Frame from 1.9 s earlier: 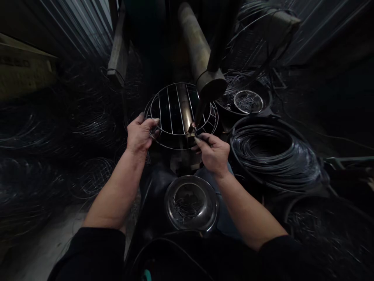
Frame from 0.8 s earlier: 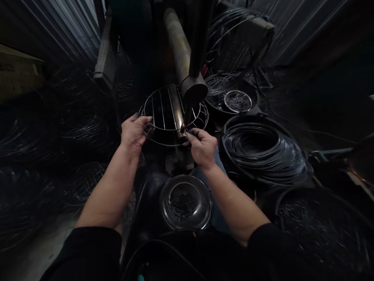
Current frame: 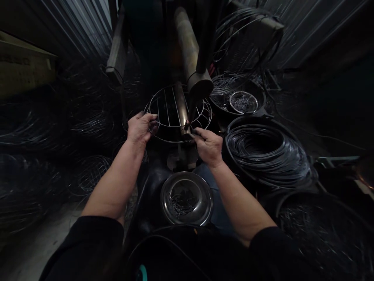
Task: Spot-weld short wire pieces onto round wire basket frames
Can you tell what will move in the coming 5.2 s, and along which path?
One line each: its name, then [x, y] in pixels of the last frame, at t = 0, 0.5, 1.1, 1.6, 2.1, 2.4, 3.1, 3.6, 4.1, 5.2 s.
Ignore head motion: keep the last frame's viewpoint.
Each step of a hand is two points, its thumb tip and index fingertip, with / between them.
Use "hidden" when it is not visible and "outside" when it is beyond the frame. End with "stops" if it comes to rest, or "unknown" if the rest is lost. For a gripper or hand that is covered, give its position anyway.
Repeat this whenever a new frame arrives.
bunch of short wire pieces: [192, 131] [206, 170] [202, 170] [199, 165] [189, 141] [190, 139] [191, 130] [189, 132] [189, 132] hidden
left hand: [156, 117]/[148, 114] [156, 111]/[151, 104] [157, 107]/[152, 99] [157, 109]/[149, 99] [158, 124]/[150, 123] [159, 124]/[150, 125] [159, 117]/[150, 119] [161, 116]/[151, 118] [161, 116]/[152, 118] [158, 111]/[148, 112]
right hand: [193, 135]/[189, 132] [205, 171]/[203, 165] [200, 172]/[198, 169] [199, 169]/[198, 167] [188, 143]/[184, 142] [190, 140]/[188, 138] [191, 132]/[190, 130] [189, 133]/[188, 132] [190, 134]/[188, 134] [192, 200]/[185, 199]

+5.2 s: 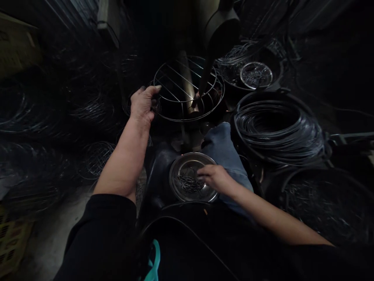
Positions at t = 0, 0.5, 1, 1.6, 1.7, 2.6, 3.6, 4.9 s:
right hand: [200, 178]/[193, 177] [210, 177]/[204, 176] [228, 159]/[224, 156] [192, 109]/[189, 110] [194, 107]/[191, 108] [199, 111]/[198, 110] [200, 109]/[195, 110] [200, 111]/[195, 108]

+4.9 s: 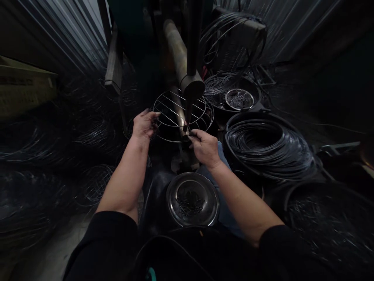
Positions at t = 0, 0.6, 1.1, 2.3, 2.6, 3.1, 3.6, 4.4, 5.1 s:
round wire basket frame: [183, 115] [182, 114] hidden [177, 122] [178, 125] [178, 124] [177, 118] [177, 115] [175, 115]
bunch of short wire pieces: [189, 133] [189, 134] hidden hidden hidden [189, 144] [189, 136] [189, 131] [187, 129]
right hand: [190, 136]/[186, 134] [189, 137]/[187, 134] [186, 172]/[182, 169] [199, 199]/[196, 196] [202, 206]/[195, 207] [189, 146]/[187, 144] [190, 139]/[189, 136] [191, 136]/[191, 134] [188, 130]/[190, 130]

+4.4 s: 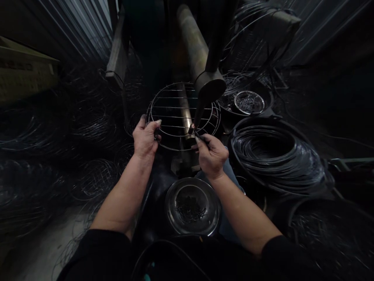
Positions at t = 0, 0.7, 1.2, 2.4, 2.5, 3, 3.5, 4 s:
bunch of short wire pieces: [196, 135] [194, 132] [196, 138] [193, 146] [199, 139] [194, 141] [205, 145] [195, 140]
left hand: [160, 121]/[146, 113] [160, 120]/[145, 113] [160, 118]/[145, 112] [159, 117]/[146, 108] [159, 117]/[147, 108] [160, 115]/[150, 105] [159, 118]/[146, 109] [163, 121]/[145, 112]
right hand: [198, 140]/[197, 138] [196, 134]/[197, 134] [196, 139]/[196, 137] [194, 148]/[191, 146] [198, 145]/[196, 143] [198, 144]/[193, 144] [202, 145]/[204, 145] [196, 144]/[191, 141]

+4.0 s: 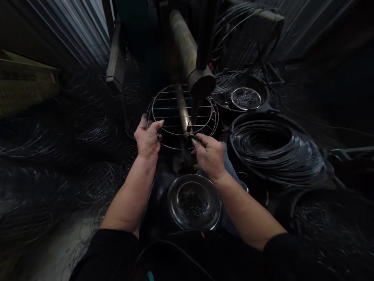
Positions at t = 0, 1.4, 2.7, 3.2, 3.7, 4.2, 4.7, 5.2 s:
bunch of short wire pieces: [193, 137] [193, 130] hidden hidden [200, 146] [195, 139] [194, 133] [192, 130]
right hand: [194, 140]/[189, 138] [195, 134]/[192, 133] [189, 209]/[186, 208] [191, 208]/[184, 205] [201, 150]/[201, 146] [196, 140]/[193, 138] [196, 136]/[194, 134] [194, 132]/[192, 131]

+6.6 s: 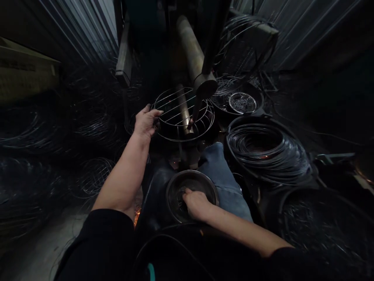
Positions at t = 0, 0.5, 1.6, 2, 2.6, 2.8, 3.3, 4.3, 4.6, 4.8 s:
left hand: [162, 111]/[153, 102] [161, 112]/[149, 103] [160, 113]/[147, 108] [160, 116]/[146, 109] [163, 118]/[153, 111] [163, 118]/[149, 110] [164, 117]/[150, 108] [164, 114]/[151, 107] [164, 114]/[152, 106] [165, 114]/[156, 109]
right hand: [189, 205]/[185, 202] [201, 136]/[198, 129] [190, 187]/[186, 186] [194, 203]/[189, 199] [199, 134]/[197, 131] [193, 134]/[192, 132] stops

